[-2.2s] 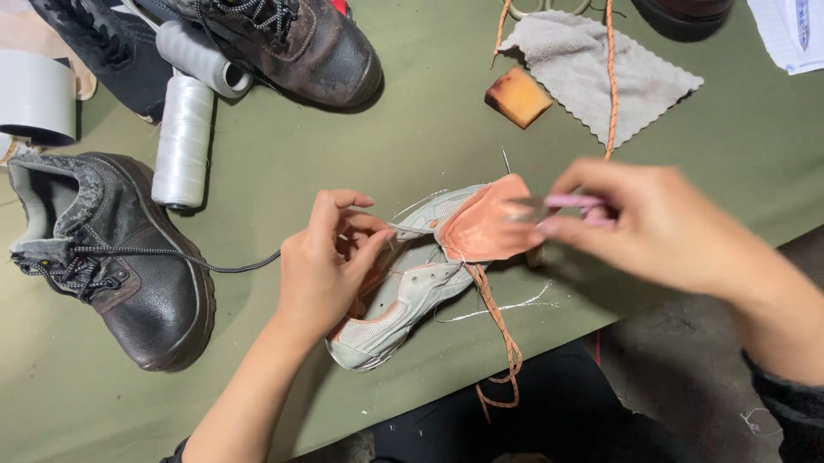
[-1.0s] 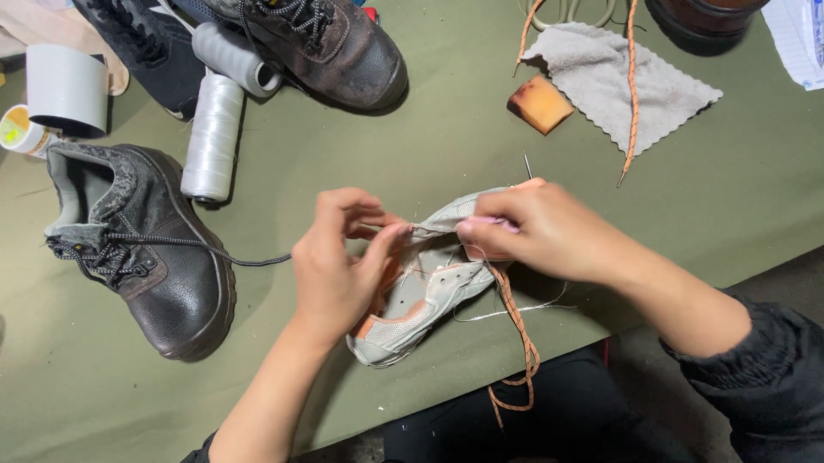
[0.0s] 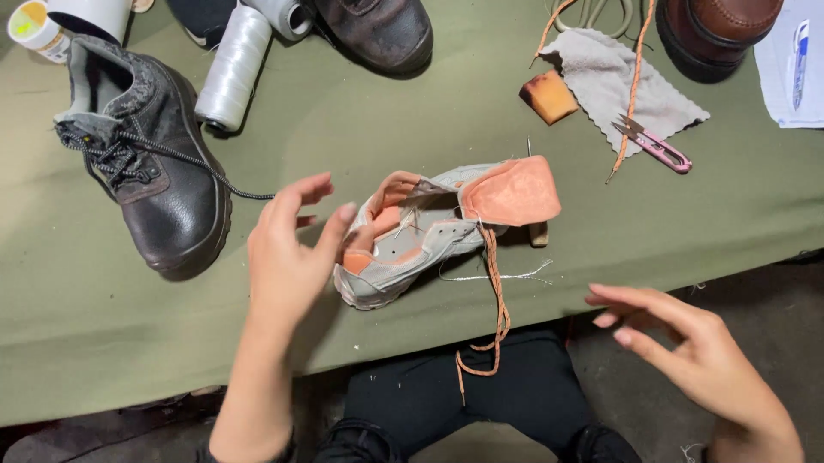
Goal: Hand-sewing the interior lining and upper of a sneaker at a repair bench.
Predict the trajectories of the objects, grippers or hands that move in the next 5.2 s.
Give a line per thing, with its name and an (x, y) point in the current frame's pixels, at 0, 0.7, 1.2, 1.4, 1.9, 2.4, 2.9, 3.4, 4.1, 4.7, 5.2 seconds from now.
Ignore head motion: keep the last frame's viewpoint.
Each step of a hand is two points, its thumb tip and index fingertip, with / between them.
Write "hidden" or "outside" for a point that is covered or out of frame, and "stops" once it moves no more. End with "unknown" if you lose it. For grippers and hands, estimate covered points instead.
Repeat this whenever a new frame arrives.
grey and orange sneaker: (431, 234) (483, 271) (484, 253) (428, 217) (410, 195) (400, 229) (397, 230) (398, 229) (410, 237) (428, 241) (423, 204)
left hand: (349, 211)/(331, 182) (482, 358)/(478, 347) (497, 343)/(442, 257) (377, 246)/(373, 211) (420, 252)/(411, 246) (381, 265)/(373, 282) (375, 271)/(369, 282) (377, 277)/(370, 289) (408, 290)/(385, 251) (437, 250)/(436, 231) (455, 224)/(447, 222)
right hand: (617, 335)/(595, 295) (465, 292)/(438, 284) (462, 299)/(452, 291) (458, 309)/(450, 261) (468, 285)/(467, 247) (466, 251)/(463, 237) (426, 250)/(435, 254) (426, 249)/(426, 250) (478, 296)/(460, 295) (462, 355)/(470, 301) (471, 236)/(457, 206)

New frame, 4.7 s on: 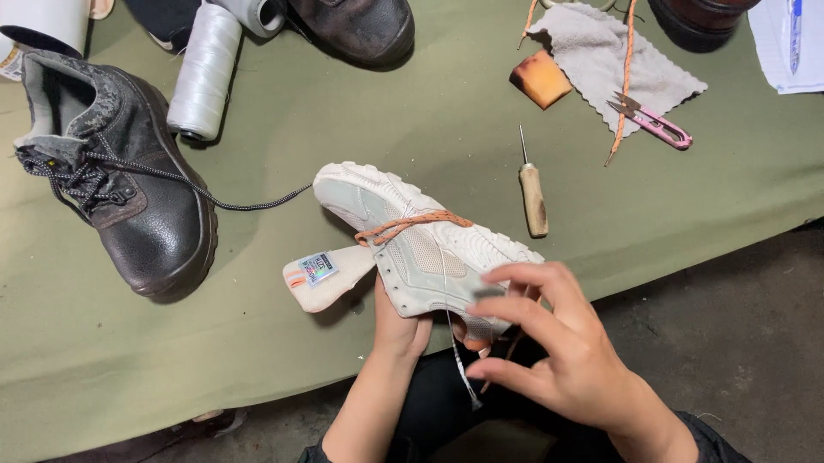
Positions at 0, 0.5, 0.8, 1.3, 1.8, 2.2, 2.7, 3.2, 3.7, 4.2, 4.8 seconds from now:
grey and orange sneaker: (425, 242) (417, 204) (427, 200) (403, 221) (413, 244) (408, 214) (403, 196) (393, 201) (384, 192) (368, 193) (374, 190)
wooden-handled awl: (532, 193) (532, 193) (532, 193) (532, 193) (532, 193) (532, 193) (532, 193) (532, 193) (549, 177) (416, 263) (411, 260)
left hand: (436, 253)/(433, 233) (452, 224)/(444, 223) (476, 261)/(459, 265) (420, 276)/(432, 248) (428, 293)/(378, 206) (360, 237)/(373, 193) (342, 220)/(360, 202) (330, 235)/(365, 228) (335, 228)/(355, 236) (325, 229)/(346, 214) (334, 229)/(341, 202)
right hand: (472, 368)/(476, 310) (471, 238)/(454, 208) (499, 171)/(474, 178) (472, 199)/(452, 202) (434, 246)/(433, 244) (475, 217)/(473, 201) (397, 281)/(386, 294) (526, 171)/(558, 129) (548, 189)/(554, 165) (420, 295)/(404, 265) (420, 293)/(398, 252)

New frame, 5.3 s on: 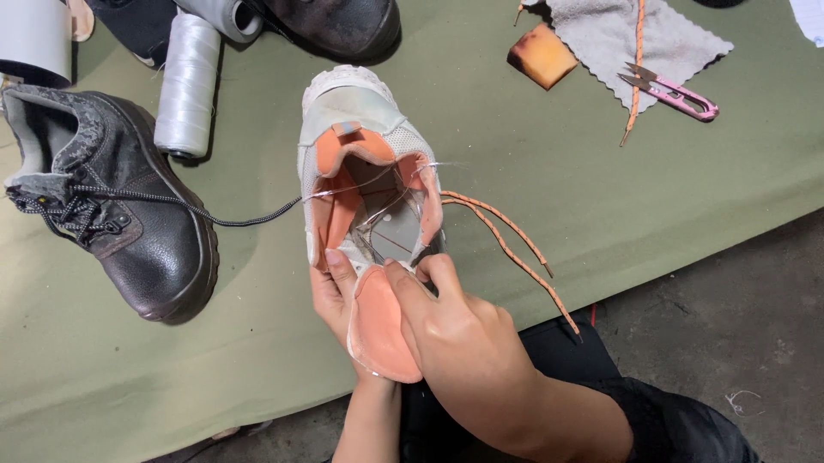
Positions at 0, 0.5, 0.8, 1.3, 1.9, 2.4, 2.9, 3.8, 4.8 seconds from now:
grey and orange sneaker: (369, 199) (368, 199) (371, 200) (371, 207) (359, 210) (355, 208) (354, 210) (354, 211) (341, 210)
wooden-handled awl: (412, 271) (416, 279) (418, 285) (422, 295) (419, 304) (418, 304) (417, 307) (419, 304) (430, 309)
left hand: (332, 251)/(339, 219) (331, 251)/(344, 225) (335, 253)/(344, 222) (412, 253)/(378, 263) (384, 272)/(375, 285) (384, 268)/(376, 277) (384, 270)/(376, 278) (390, 278)/(388, 280) (382, 295)/(354, 284)
right hand: (431, 301)/(398, 267) (434, 299)/(400, 267) (434, 305)/(397, 266) (406, 302)/(401, 284) (428, 322)/(395, 283) (436, 326)/(395, 290) (423, 332)/(394, 286) (439, 339)/(398, 289) (451, 340)/(402, 295)

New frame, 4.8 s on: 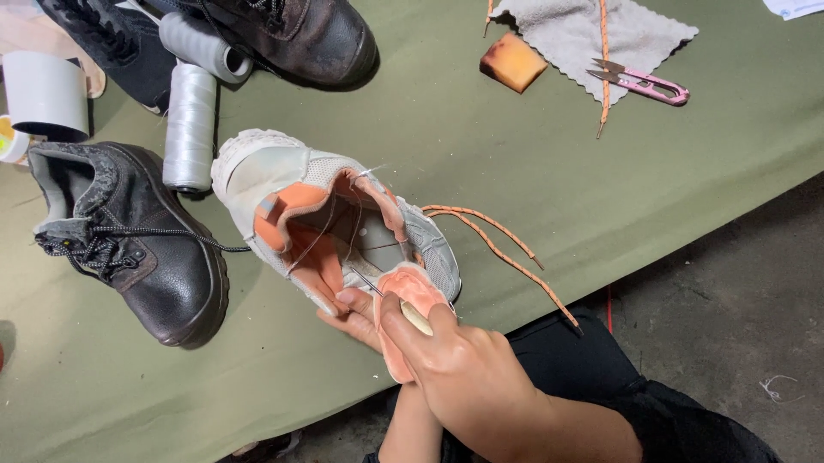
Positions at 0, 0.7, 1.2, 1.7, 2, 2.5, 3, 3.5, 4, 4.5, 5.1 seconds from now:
grey and orange sneaker: (335, 229) (340, 224) (311, 215) (322, 219) (316, 219) (351, 205) (471, 227) (472, 213) (479, 208) (466, 176) (431, 153)
wooden-handled awl: (412, 314) (419, 305) (414, 286) (407, 308) (412, 299) (564, 167) stops
left hand: (380, 306)/(353, 298) (384, 293)/(372, 294) (311, 291)/(303, 270) (314, 291)/(324, 298) (311, 298)/(320, 291) (339, 288)/(336, 295) (417, 290)/(414, 286) (410, 284)/(425, 272) (420, 260)/(435, 260) (402, 229)/(414, 216) (349, 188)/(361, 204)
right hand: (445, 344)/(392, 304) (442, 337)/(398, 290) (452, 309)/(430, 281) (443, 324)/(402, 307) (469, 316)/(442, 291) (520, 222)/(515, 201) (433, 253)/(427, 247) (439, 238)/(434, 221) (463, 229)/(458, 206) (465, 216)/(463, 192) (431, 210)/(417, 240)

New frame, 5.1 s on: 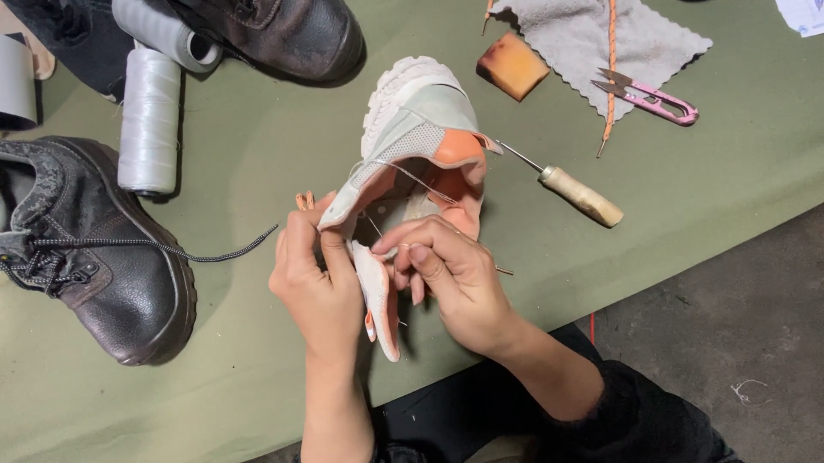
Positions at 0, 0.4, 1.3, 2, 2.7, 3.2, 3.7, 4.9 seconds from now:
grey and orange sneaker: (418, 174) (408, 168) (435, 197) (415, 176) (362, 170) (357, 172) (353, 172) (360, 171)
left hand: (324, 212)/(339, 227) (314, 213)/(336, 212) (349, 277)/(379, 248) (332, 237)/(345, 234) (274, 245)/(303, 260) (273, 253)/(301, 266) (268, 255)/(299, 267) (272, 265)/(307, 267)
right hand: (416, 240)/(401, 271) (411, 236)/(399, 268) (484, 239)/(485, 242) (402, 258)/(385, 241) (324, 235)/(322, 232) (320, 248)/(320, 244) (316, 249)/(320, 246) (322, 246)/(320, 245)

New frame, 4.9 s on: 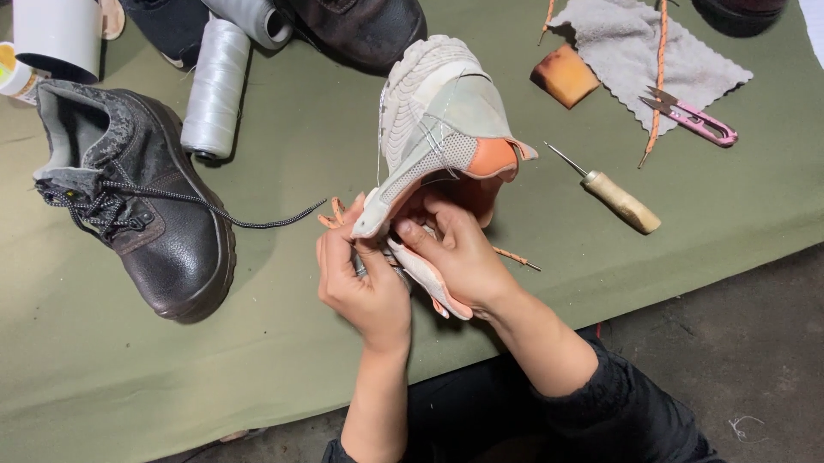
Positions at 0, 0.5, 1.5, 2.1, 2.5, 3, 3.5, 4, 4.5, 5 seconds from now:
right hand: (389, 216)/(384, 216) (394, 216)/(393, 229) (394, 218)/(396, 226) (393, 225)/(400, 232) (398, 222)/(409, 230) (401, 225)/(399, 228) (401, 220)/(398, 232) (398, 223)/(410, 232) (387, 221)/(382, 228) (390, 227)/(388, 223)

